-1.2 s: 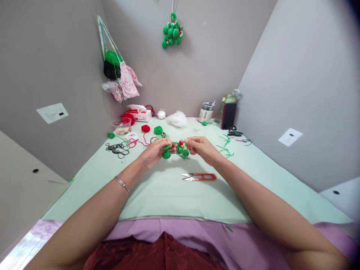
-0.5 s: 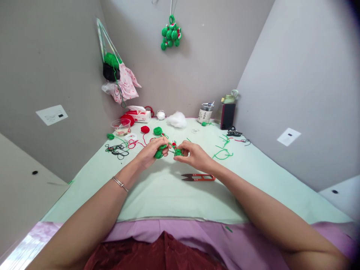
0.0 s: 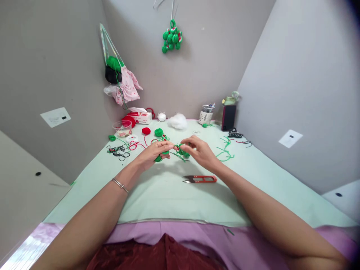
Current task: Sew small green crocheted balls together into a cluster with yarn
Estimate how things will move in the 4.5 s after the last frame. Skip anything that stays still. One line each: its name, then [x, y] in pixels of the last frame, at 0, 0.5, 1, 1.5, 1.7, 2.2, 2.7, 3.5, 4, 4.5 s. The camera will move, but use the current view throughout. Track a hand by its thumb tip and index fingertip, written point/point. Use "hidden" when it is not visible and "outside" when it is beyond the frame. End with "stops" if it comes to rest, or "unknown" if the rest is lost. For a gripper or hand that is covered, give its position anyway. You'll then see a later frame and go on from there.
sewing needle with green yarn: hidden [188, 133] [187, 134] [181, 148] stops
right hand: [182, 146]/[182, 146] [189, 138]/[189, 138] [189, 139]/[189, 140] [184, 145]/[185, 146] [183, 146]/[184, 147] stops

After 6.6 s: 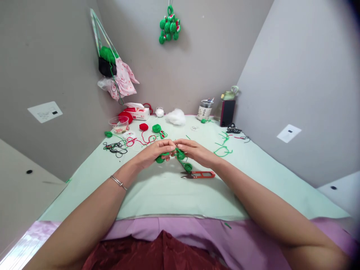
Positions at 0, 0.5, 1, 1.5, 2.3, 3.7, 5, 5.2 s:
green crocheted ball cluster: [173, 155] [172, 151] [171, 150] [170, 152] [173, 158] [171, 160] [169, 149] [168, 150]
sewing needle with green yarn: hidden hidden hidden hidden [177, 147] [191, 126] [176, 143] [175, 144]
left hand: [176, 147]/[173, 152] [173, 143]/[170, 146] [172, 142]/[170, 144] [173, 145]/[172, 147] [174, 143]/[177, 153] [178, 150]/[179, 153] [169, 134]/[175, 138] [170, 135]/[176, 139]
right hand: [179, 145]/[172, 146] [180, 144]/[181, 142] [181, 142]/[179, 140] [179, 146]/[175, 146] [179, 147]/[179, 147] [193, 130]/[194, 126] [180, 143]/[177, 144] [179, 145]/[176, 147]

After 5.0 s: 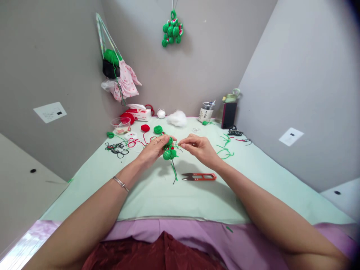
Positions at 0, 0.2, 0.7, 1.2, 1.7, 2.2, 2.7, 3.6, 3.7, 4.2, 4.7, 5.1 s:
green crocheted ball cluster: [170, 151] [169, 152] [169, 149] [169, 149] [172, 149] [173, 149] [173, 149] [180, 155] [180, 156] [181, 163] [179, 156] [177, 160]
sewing needle with green yarn: [177, 145] [176, 146] [178, 146] [177, 146] [179, 146] [179, 144] [179, 145] [181, 145] [181, 141] [201, 124] [202, 120] [207, 118]
left hand: [170, 136]/[176, 140] [171, 136]/[178, 140] [172, 136]/[179, 138] [173, 139]/[179, 137] [174, 142]/[179, 138] [176, 145]/[176, 139] [176, 144]/[178, 141] [183, 154]/[182, 151] [183, 153]/[183, 149] [185, 158]/[183, 156] [180, 151]/[183, 145] [183, 153]/[185, 151]
right hand: [181, 145]/[178, 146] [181, 146]/[177, 148] [181, 146]/[178, 148] [181, 147]/[179, 150] [181, 146]/[180, 148] [181, 146]/[180, 147] [182, 147]/[179, 148] [182, 146]/[183, 148] [185, 141]/[185, 143] [200, 125]/[206, 133] [205, 122]/[202, 123] [209, 119]/[208, 120]

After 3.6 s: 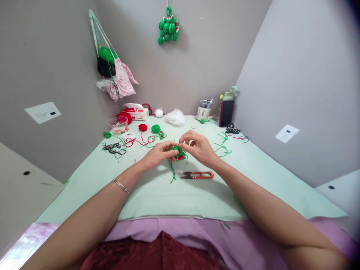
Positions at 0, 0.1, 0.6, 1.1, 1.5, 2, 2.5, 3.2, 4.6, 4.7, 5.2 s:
green crocheted ball cluster: [178, 154] [177, 155] [179, 162] [177, 154] [174, 159] [170, 148] [170, 147] [171, 147] [171, 150] [171, 151] [168, 148]
sewing needle with green yarn: [178, 143] [178, 140] [198, 122] [199, 119] [204, 116] [201, 119] [178, 142] [181, 140] [174, 148] [174, 147] [191, 125]
left hand: [180, 153]/[180, 150] [180, 152]/[181, 148] [182, 157]/[181, 155] [177, 149]/[181, 144] [180, 152]/[183, 150] [173, 140]/[175, 142] [171, 139]/[174, 136] [172, 139]/[172, 136] [173, 139]/[170, 141] [173, 138]/[170, 139] [170, 135]/[168, 138]
right hand: [180, 145]/[180, 147] [182, 140]/[183, 142] [197, 124]/[203, 131] [202, 120]/[199, 121] [206, 117]/[205, 118] [202, 121]/[201, 125] [181, 143]/[180, 146] [182, 141]/[184, 142] [174, 150]/[174, 152] [175, 149]/[174, 150] [192, 127]/[191, 127]

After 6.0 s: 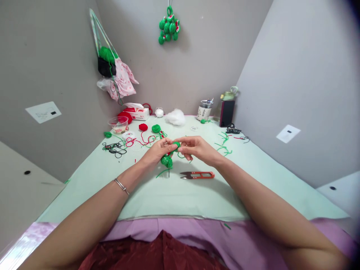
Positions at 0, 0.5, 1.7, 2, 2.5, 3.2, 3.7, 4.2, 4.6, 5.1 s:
green crocheted ball cluster: [169, 154] [172, 151] [171, 148] [174, 145] [175, 147] [172, 146] [172, 146] [173, 147] stops
left hand: [179, 145]/[174, 146] [178, 153]/[176, 144] [176, 147]/[175, 142] [172, 140]/[171, 138] [173, 141]/[175, 144] [173, 141]/[171, 143] [173, 141]/[170, 143] [176, 145]/[173, 143] [174, 147]/[174, 148] [176, 147]/[173, 149]
right hand: [178, 148]/[173, 142] [180, 147]/[176, 140] [180, 147]/[175, 138] [181, 143]/[178, 135] [181, 144]/[177, 136] [181, 145]/[176, 137] [179, 147]/[174, 140] [180, 145]/[176, 142] [176, 147]/[178, 145] [179, 143]/[179, 144]

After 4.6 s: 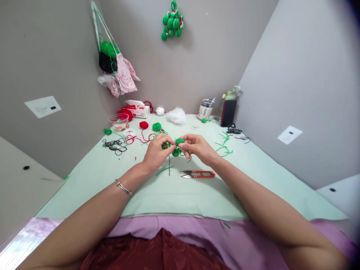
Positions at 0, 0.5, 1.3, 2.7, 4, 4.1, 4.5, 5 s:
right hand: [178, 146]/[179, 143] [180, 141]/[180, 142] [186, 136]/[186, 121] [181, 144]/[185, 151] [180, 144]/[177, 142] [179, 144]/[177, 142] [178, 147]/[176, 145] [178, 144]/[176, 144]

